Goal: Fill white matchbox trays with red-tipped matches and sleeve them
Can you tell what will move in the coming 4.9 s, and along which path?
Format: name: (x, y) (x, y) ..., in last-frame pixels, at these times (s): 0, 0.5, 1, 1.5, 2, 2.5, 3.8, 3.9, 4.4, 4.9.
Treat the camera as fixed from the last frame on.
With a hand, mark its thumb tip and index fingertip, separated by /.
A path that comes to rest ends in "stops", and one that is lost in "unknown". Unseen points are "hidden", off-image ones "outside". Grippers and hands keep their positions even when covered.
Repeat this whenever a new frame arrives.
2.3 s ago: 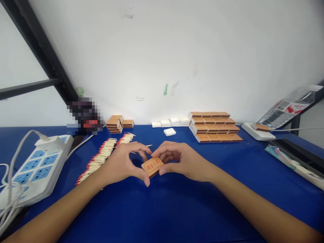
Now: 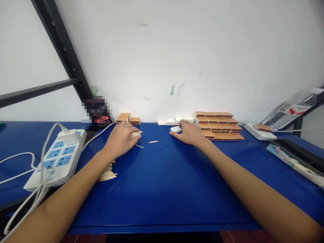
white matchbox tray: (176, 130) (151, 135) (141, 129) (154, 143) (153, 141) (134, 122) (133, 125) (133, 125) stops
left hand: (141, 136)/(141, 132) (153, 142)/(151, 133) (142, 136)/(137, 128) (154, 150)/(152, 140) (155, 148)/(152, 139) (137, 128)/(132, 119) (135, 130)/(131, 122) (135, 130)/(131, 123) stops
right hand: (172, 132)/(179, 127) (155, 130)/(151, 137) (157, 142)/(158, 144) (160, 141)/(160, 143) (156, 142)/(155, 143) (142, 147)/(144, 147) (138, 147)/(140, 147) (141, 147)/(142, 147) stops

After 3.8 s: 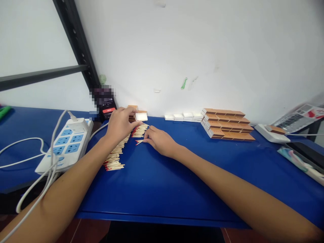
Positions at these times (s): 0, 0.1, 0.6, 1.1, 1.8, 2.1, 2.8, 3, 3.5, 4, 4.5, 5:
white matchbox tray: (141, 117) (142, 117) (142, 118) (142, 119) (144, 121) (152, 125) (142, 115) (141, 115) (144, 120) (145, 116) (140, 111) (140, 111)
small bunch of matches: (140, 142) (142, 141) (142, 142) (142, 141) (149, 128) (151, 125) hidden hidden hidden hidden hidden hidden
pair of matches: hidden hidden hidden hidden (145, 141) (145, 141) (144, 142) (141, 141) (147, 125) hidden hidden hidden
left hand: (142, 122)/(139, 114) (142, 123)/(139, 115) (142, 124)/(139, 115) (142, 125)/(139, 116) (145, 127)/(141, 119) (152, 132)/(149, 123) (142, 121)/(139, 113) (143, 121)/(139, 113) (145, 125)/(141, 117) (146, 122)/(142, 113) (141, 116)/(136, 109) (141, 116)/(136, 110)
right hand: (144, 140)/(146, 140) (147, 140)/(148, 140) (149, 139)/(150, 140) (148, 139)/(149, 140) (155, 127)/(156, 128) (156, 125)/(156, 125) (148, 141)/(150, 142) (146, 139)/(146, 140) (153, 126)/(152, 127) (150, 125)/(150, 126) (140, 139)/(139, 138) (140, 139)/(139, 139)

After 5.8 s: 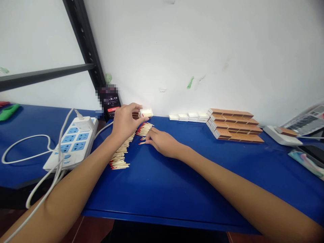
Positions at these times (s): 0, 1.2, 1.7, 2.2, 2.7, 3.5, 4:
white matchbox tray: (146, 113) (155, 124) (149, 115) (153, 126) (151, 120) (147, 115) (153, 127)
small bunch of matches: (143, 142) (155, 125) hidden hidden hidden hidden hidden
red-tipped match: hidden (146, 139) (146, 138) (155, 128) hidden hidden hidden
red-tipped match: hidden hidden hidden (148, 139) (148, 139) (143, 138) (154, 127)
left hand: (148, 118)/(143, 111) (156, 130)/(152, 122) (150, 122)/(145, 115) (154, 133)/(151, 123) (153, 125)/(147, 117) (148, 121)/(143, 114) (154, 133)/(150, 124)
right hand: (146, 141)/(147, 142) (161, 126)/(159, 128) (150, 139)/(151, 139) (161, 129)/(161, 129) (156, 131)/(158, 130) (149, 138)/(149, 138) (158, 126)/(158, 127)

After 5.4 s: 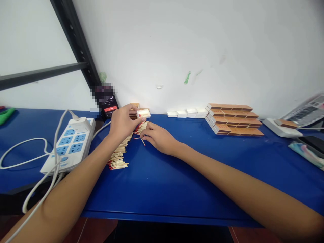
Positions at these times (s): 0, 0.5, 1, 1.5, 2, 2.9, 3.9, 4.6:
white matchbox tray: (144, 113) (144, 114) (144, 115) (144, 115) (144, 116) (145, 120) (145, 118) (154, 125)
pair of matches: (142, 140) (144, 142) (144, 146) (143, 146) (145, 146) (150, 163) (150, 139) (154, 126)
left hand: (145, 119)/(140, 113) (145, 120)/(140, 113) (145, 120)/(140, 113) (145, 120)/(140, 113) (145, 121)/(140, 114) (147, 124)/(142, 118) (146, 124)/(141, 117) (157, 132)/(152, 123)
right hand: (144, 137)/(141, 139) (146, 138)/(144, 139) (149, 141)/(150, 144) (147, 142)/(147, 144) (148, 143)/(151, 144) (151, 160)/(157, 164) (153, 140)/(154, 139) (157, 124)/(158, 124)

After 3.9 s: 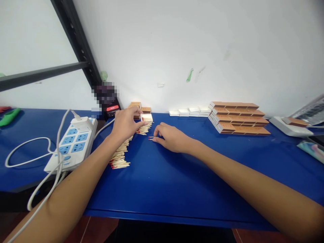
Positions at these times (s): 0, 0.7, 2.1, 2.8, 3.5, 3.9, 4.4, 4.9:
white matchbox tray: (147, 117) (156, 124) (145, 111) (146, 113) (147, 115) (155, 123) (154, 121) (150, 116)
pair of matches: (152, 138) (156, 125) hidden hidden hidden hidden hidden hidden
small bunch of matches: hidden hidden (143, 133) (157, 139) (157, 139) (156, 124) (155, 121) hidden
left hand: (147, 123)/(143, 116) (159, 131)/(154, 122) (146, 117)/(140, 111) (148, 118)/(141, 111) (149, 120)/(143, 113) (157, 131)/(152, 121) (156, 126)/(150, 118) (153, 122)/(145, 115)
right hand: (154, 139)/(156, 138) (159, 123)/(159, 123) (145, 133)/(147, 137) (164, 138)/(164, 140) (163, 136)/(163, 139) (163, 123)/(163, 124) (163, 124)/(163, 125) (157, 141)/(159, 141)

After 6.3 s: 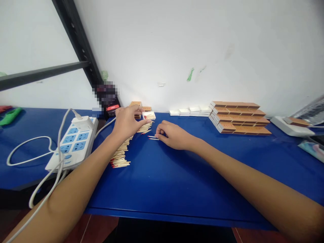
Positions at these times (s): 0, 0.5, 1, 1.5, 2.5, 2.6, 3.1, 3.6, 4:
white matchbox tray: (149, 115) (149, 116) (155, 125) (148, 113) (156, 126) (157, 126) (145, 109) stops
pair of matches: (153, 138) (151, 139) (156, 125) hidden hidden hidden hidden hidden hidden
left hand: (151, 121)/(144, 113) (152, 121)/(145, 114) (157, 131)/(151, 122) (153, 119)/(145, 112) (158, 132)/(153, 122) (160, 132)/(154, 123) (149, 114)/(141, 110) stops
right hand: (157, 135)/(158, 137) (156, 138)/(157, 140) (162, 124)/(162, 125) (157, 125)/(156, 126) (160, 123)/(162, 124) (160, 123)/(162, 124) (150, 133)/(147, 132) (146, 137)/(143, 134) (146, 136)/(144, 137)

